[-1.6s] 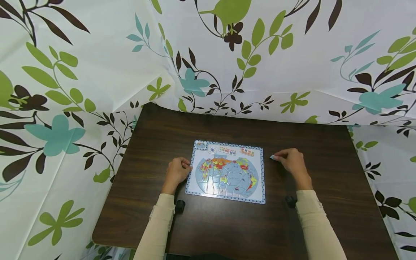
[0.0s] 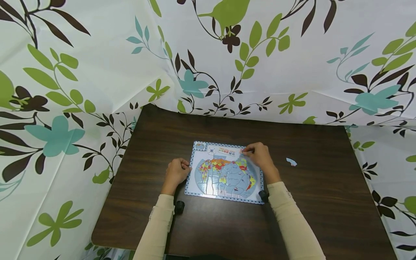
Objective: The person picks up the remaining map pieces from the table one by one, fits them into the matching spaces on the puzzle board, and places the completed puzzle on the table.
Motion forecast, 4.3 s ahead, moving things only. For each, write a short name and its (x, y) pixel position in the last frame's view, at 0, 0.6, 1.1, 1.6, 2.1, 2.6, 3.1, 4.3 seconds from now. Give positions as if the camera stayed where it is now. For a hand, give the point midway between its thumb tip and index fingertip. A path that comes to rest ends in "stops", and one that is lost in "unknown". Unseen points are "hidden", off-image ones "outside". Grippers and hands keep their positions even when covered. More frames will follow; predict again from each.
small light blue puzzle piece: (242, 153) (232, 155) (230, 157) stops
right hand: (243, 153) (230, 156) (227, 157) (228, 158) (227, 158) (227, 158) (227, 158) (257, 148)

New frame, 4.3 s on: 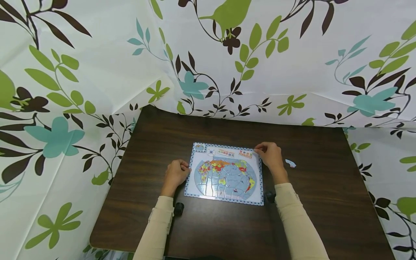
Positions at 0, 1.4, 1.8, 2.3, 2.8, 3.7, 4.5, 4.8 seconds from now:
elongated light blue puzzle piece: (291, 163) hidden (289, 162) (290, 163) (289, 162) (278, 157) (267, 153) (262, 152)
right hand: (256, 150) (288, 159) (294, 164) (294, 165) (293, 164) (283, 156) (272, 153) (266, 152)

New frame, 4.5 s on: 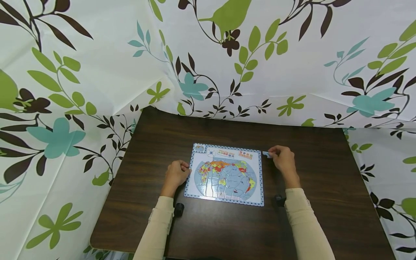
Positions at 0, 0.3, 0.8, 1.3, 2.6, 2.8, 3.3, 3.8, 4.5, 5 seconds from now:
elongated light blue puzzle piece: (267, 154) (262, 153) (255, 152) (248, 152) (224, 152) (221, 153) (214, 155) (208, 158) stops
right hand: (271, 153) (266, 152) (259, 151) (251, 150) (224, 150) (221, 151) (213, 154) (205, 157) stops

